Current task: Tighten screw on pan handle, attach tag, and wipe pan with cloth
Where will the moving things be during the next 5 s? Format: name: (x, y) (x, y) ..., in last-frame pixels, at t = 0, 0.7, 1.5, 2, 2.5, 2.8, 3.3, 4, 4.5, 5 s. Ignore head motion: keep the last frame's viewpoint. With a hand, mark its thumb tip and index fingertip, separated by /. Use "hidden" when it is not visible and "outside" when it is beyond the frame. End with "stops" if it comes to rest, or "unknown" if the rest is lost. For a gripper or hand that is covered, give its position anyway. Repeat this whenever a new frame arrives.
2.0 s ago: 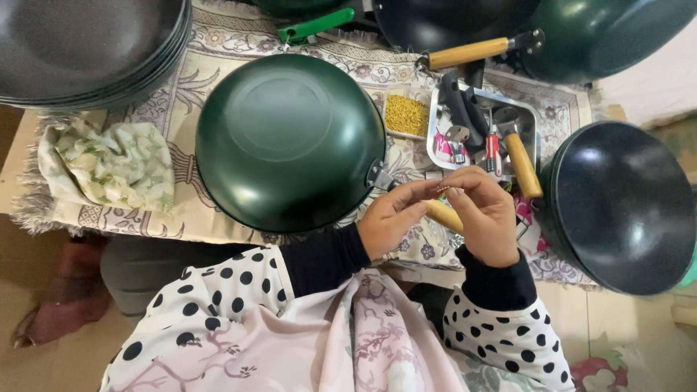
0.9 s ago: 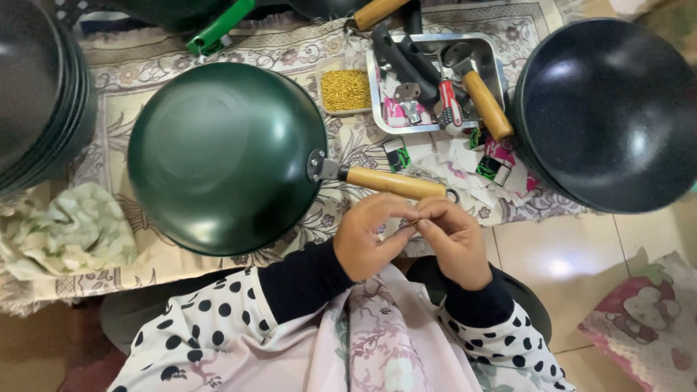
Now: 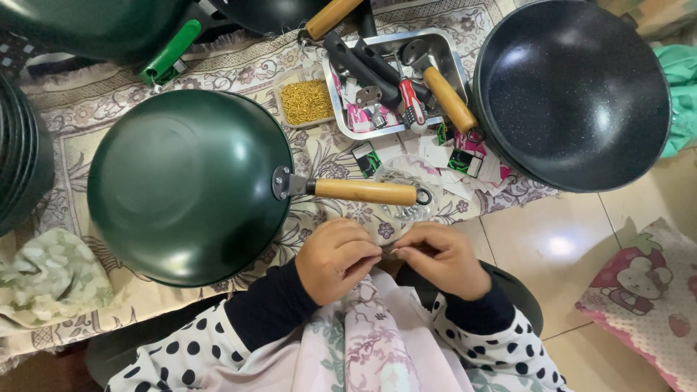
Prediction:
black and green paper tag with white back: (465, 162) (458, 164) (375, 223) (338, 222) (346, 233) (350, 237) (350, 241) stops
thin gold tag fastener: (387, 252) hidden hidden hidden (347, 236) (336, 232) (335, 228) (330, 228) (337, 229) (338, 226)
left hand: (380, 252)/(378, 252) (385, 259)/(385, 257) (363, 239)/(354, 207) (326, 222)/(325, 203) (333, 233)/(334, 212) (338, 237)/(340, 217) (339, 239)/(341, 219) (340, 238)/(342, 219) (341, 236)/(345, 221) (336, 238)/(348, 221)
right hand: (394, 250)/(394, 243) (451, 174)/(466, 155) (376, 237)/(386, 201) (362, 240)/(349, 215) (351, 232)/(344, 218) (344, 229)/(340, 216) (340, 226)/(336, 214) (335, 231)/(331, 220) stops

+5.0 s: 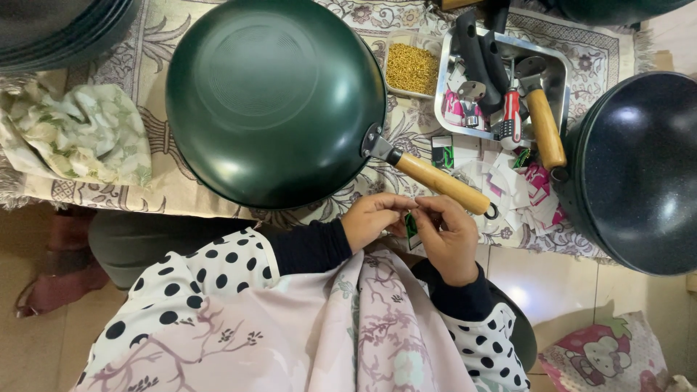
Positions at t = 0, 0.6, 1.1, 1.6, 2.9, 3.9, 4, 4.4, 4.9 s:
left hand: (399, 215)/(417, 205) (409, 220)/(418, 202) (409, 222)/(418, 202) (411, 229)/(418, 204) (412, 222)/(418, 199) stops
right hand: (415, 210)/(417, 198) (418, 208)/(419, 199) (419, 208)/(421, 198) (418, 207)/(419, 199) (417, 205)/(419, 201) (412, 208)/(415, 203) (416, 211)/(415, 203) (421, 216)/(416, 200) (432, 212)/(425, 201)

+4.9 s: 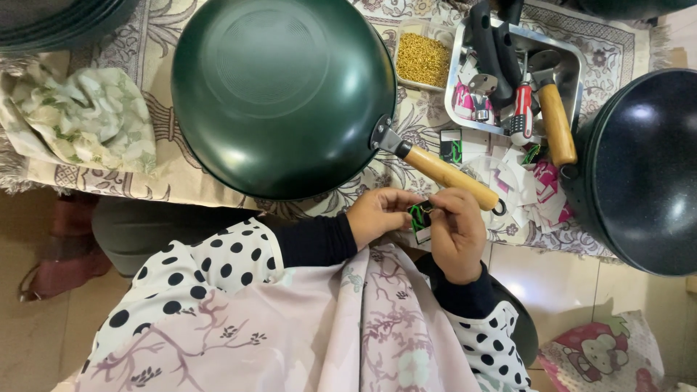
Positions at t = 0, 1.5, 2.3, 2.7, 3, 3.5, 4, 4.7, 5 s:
black and green paper tag with white back: (421, 220) hidden (423, 232) (445, 249) (461, 262) (495, 262) hidden hidden hidden
thin gold tag fastener: (429, 208) hidden hidden hidden hidden (510, 247) (532, 236) (539, 220) (537, 217)
left hand: (413, 218)/(422, 197) (426, 220)/(425, 210) (420, 223)/(428, 224) (432, 235)/(440, 235) (470, 251)/(475, 249) (512, 247)/(520, 242) (557, 289)/(569, 292) (509, 214)/(501, 214) (505, 202)/(507, 200)
right hand: (439, 207)/(433, 197) (436, 206)/(424, 210) (423, 231)/(431, 206) (434, 238)/(440, 227) (462, 250)/(467, 241) (501, 249)/(503, 246) (533, 237)/(537, 234) (539, 223)/(542, 219) (538, 219)/(540, 215)

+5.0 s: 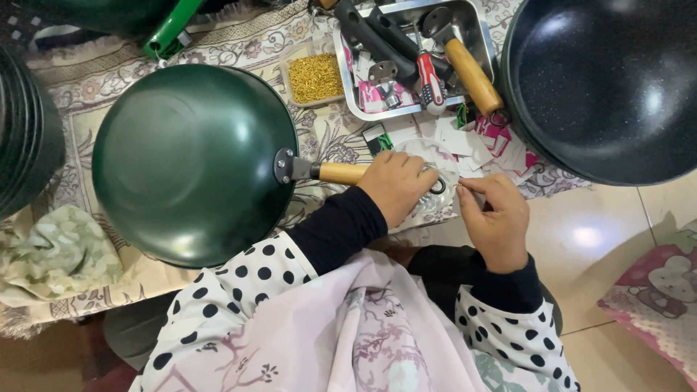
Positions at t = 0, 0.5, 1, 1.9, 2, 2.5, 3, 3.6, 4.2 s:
green wok with wooden handle: (195, 166) (187, 167) (179, 170) (180, 171) (181, 171) (179, 171) (176, 168) stops
thin gold tag fastener: (457, 184) (464, 187) (459, 192) (436, 203) (436, 204) (432, 199) hidden hidden hidden
left hand: (426, 180)/(425, 178) (425, 184)/(426, 183) (419, 188)/(422, 190) (423, 192)/(427, 193) (422, 194)/(425, 196) (424, 213)/(423, 213) (426, 205)/(432, 200) (432, 195)/(433, 188) (433, 196)/(432, 186)
right hand: (460, 186)/(459, 181) (464, 189)/(465, 183) (460, 195)/(462, 192) (440, 207)/(436, 199) (439, 210)/(434, 203) (437, 200)/(434, 197) (435, 202)/(432, 198) (431, 201)/(428, 194) (430, 202)/(425, 197)

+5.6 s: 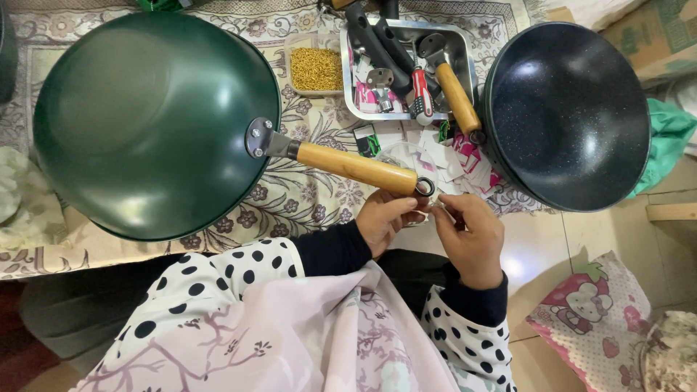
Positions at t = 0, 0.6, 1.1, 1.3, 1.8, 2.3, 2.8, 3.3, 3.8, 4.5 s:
green wok with wooden handle: (157, 125) (156, 129) (158, 130) (159, 128) (162, 128) (161, 131) (164, 133) (171, 135) (173, 136) (178, 134)
black and green paper tag with white back: (419, 216) (415, 228) (412, 237) (414, 238) (414, 238) (418, 236) (419, 240) (416, 245) stops
left hand: (419, 200)/(423, 190) (435, 209)/(423, 192) (431, 213)/(419, 197) (427, 208)/(420, 196) (423, 210)/(422, 201) (424, 209)/(421, 196) (421, 209)/(416, 213) (429, 218)/(433, 218) (435, 219)/(418, 207) (415, 203)/(409, 200)
right hand: (437, 206)/(441, 200) (433, 209)/(440, 203) (430, 219)/(435, 211) (436, 218)/(439, 209) (429, 220)/(433, 210) (432, 207)/(434, 203) (428, 210)/(424, 207) (427, 213)/(423, 212) (418, 214)/(416, 214) (417, 217)/(416, 219)

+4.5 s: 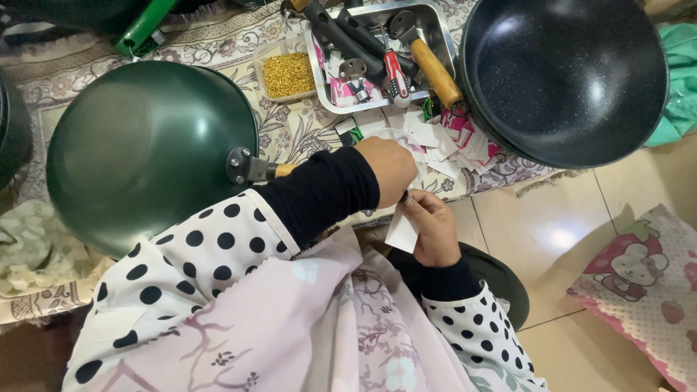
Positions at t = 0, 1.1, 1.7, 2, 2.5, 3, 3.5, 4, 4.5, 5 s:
black and green paper tag with white back: (402, 230) (401, 233) (400, 242) (392, 255) (388, 237) (400, 192) (395, 188) (402, 188) (393, 183) (389, 187)
left hand: (396, 185)/(391, 183) (409, 195)/(410, 193) (401, 207)/(405, 211) (392, 226)/(395, 230) (389, 202)/(392, 202) (392, 154)/(396, 154) (392, 154)/(396, 153) (390, 156)/(396, 157) (391, 157)/(397, 156) (400, 160)/(402, 154)
right hand: (400, 199)/(400, 201) (401, 199)/(398, 193) (401, 211)/(399, 209) (394, 227)/(393, 228) (388, 207)/(386, 204) (397, 169)/(397, 162) (413, 171)/(396, 160) (415, 167)/(401, 161) (410, 172)/(403, 161) (401, 168)/(399, 158)

